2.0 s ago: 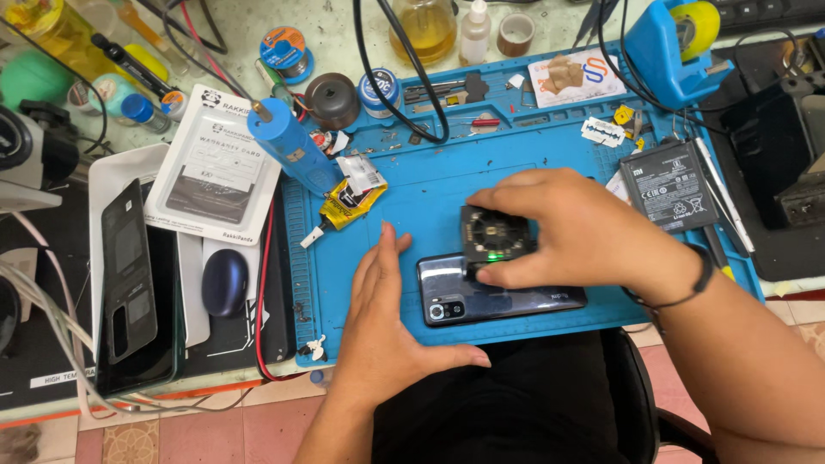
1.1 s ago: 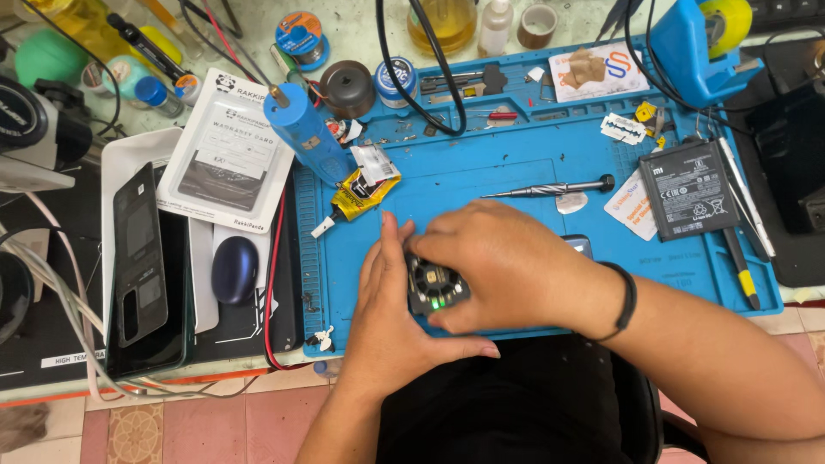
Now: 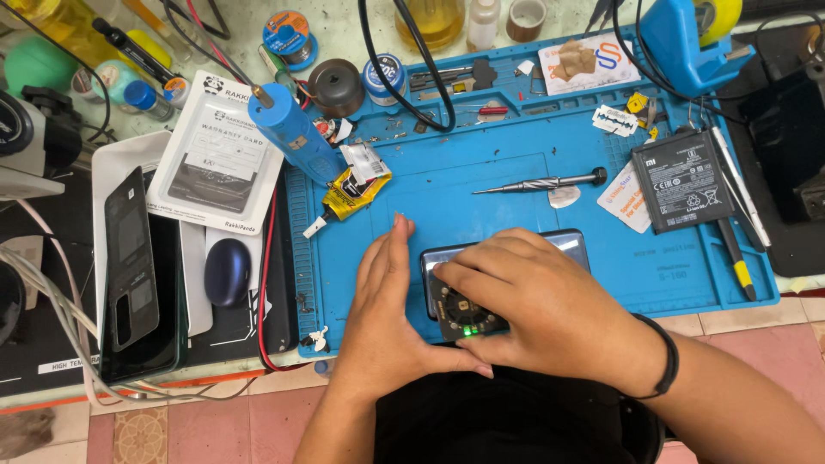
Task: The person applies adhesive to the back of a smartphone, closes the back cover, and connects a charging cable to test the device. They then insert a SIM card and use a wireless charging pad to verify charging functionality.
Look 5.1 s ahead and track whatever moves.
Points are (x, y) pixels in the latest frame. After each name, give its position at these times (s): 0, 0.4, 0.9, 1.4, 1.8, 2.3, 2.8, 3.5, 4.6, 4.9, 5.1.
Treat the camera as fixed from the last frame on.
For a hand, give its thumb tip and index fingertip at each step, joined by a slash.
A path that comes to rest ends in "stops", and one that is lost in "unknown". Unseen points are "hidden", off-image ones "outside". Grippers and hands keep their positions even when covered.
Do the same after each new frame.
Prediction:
black cube-shaped curing lamp with fan: (465, 309) (579, 298) (625, 272) (605, 228) (569, 217) (535, 212) (435, 246) (424, 257) (438, 323) (541, 307) (596, 298)
left hand: (486, 374)/(395, 217) (478, 349)/(403, 221) (469, 324)/(415, 223) (470, 325)/(417, 227) (474, 335)/(409, 224) (474, 342)/(384, 214) (477, 354)/(356, 211) (350, 305)/(343, 211) (380, 283)/(370, 211) (400, 284)/(388, 218) (417, 286)/(397, 221)
right hand: (475, 352)/(446, 276) (569, 337)/(565, 255) (609, 320)/(619, 229) (590, 269)/(606, 187) (552, 265)/(549, 182) (514, 263)/(504, 181) (428, 293)/(405, 220) (420, 312)/(399, 238) (453, 359)/(426, 288) (536, 343)/(522, 266) (585, 337)/(582, 253)

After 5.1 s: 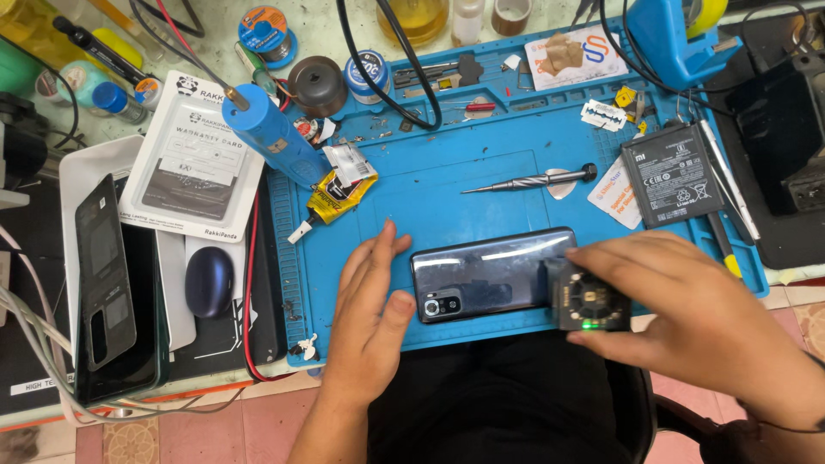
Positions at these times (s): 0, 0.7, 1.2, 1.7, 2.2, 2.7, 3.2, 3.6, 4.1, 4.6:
black cube-shaped curing lamp with fan: (589, 298) (568, 212) (562, 92) (523, 111) (521, 118) stops
left hand: (407, 293)/(386, 225) (449, 311)/(402, 238) (462, 325)/(414, 241) (461, 324)/(415, 242) (454, 319)/(415, 238) (455, 316)/(419, 235) (456, 313)/(414, 233) (454, 316)/(416, 236) (455, 315)/(411, 233) (458, 317)/(384, 223)
right hand: (579, 339)/(575, 254) (551, 265)/(561, 168) (538, 142)/(552, 44) (513, 156)/(512, 64) (545, 286)/(538, 223) (494, 313)/(512, 234) (578, 313)/(589, 277) (556, 292)/(570, 251) (563, 253)/(553, 223) (498, 264)/(470, 246)

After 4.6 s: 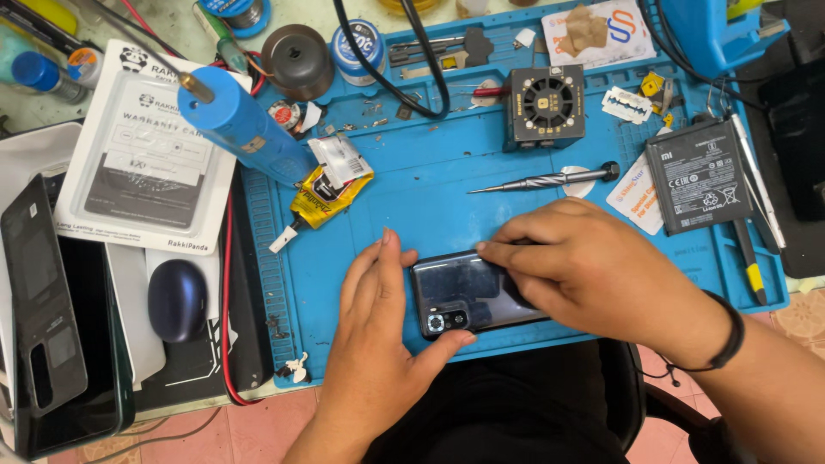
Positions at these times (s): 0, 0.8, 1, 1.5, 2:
left hand: (469, 337)/(384, 232) (456, 347)/(391, 233) (452, 365)/(400, 234) (465, 334)/(404, 233) (468, 338)/(405, 238)
right hand: (516, 279)/(484, 258) (462, 340)/(422, 304) (467, 363)/(426, 327) (565, 363)/(559, 318) (591, 322)/(606, 281)

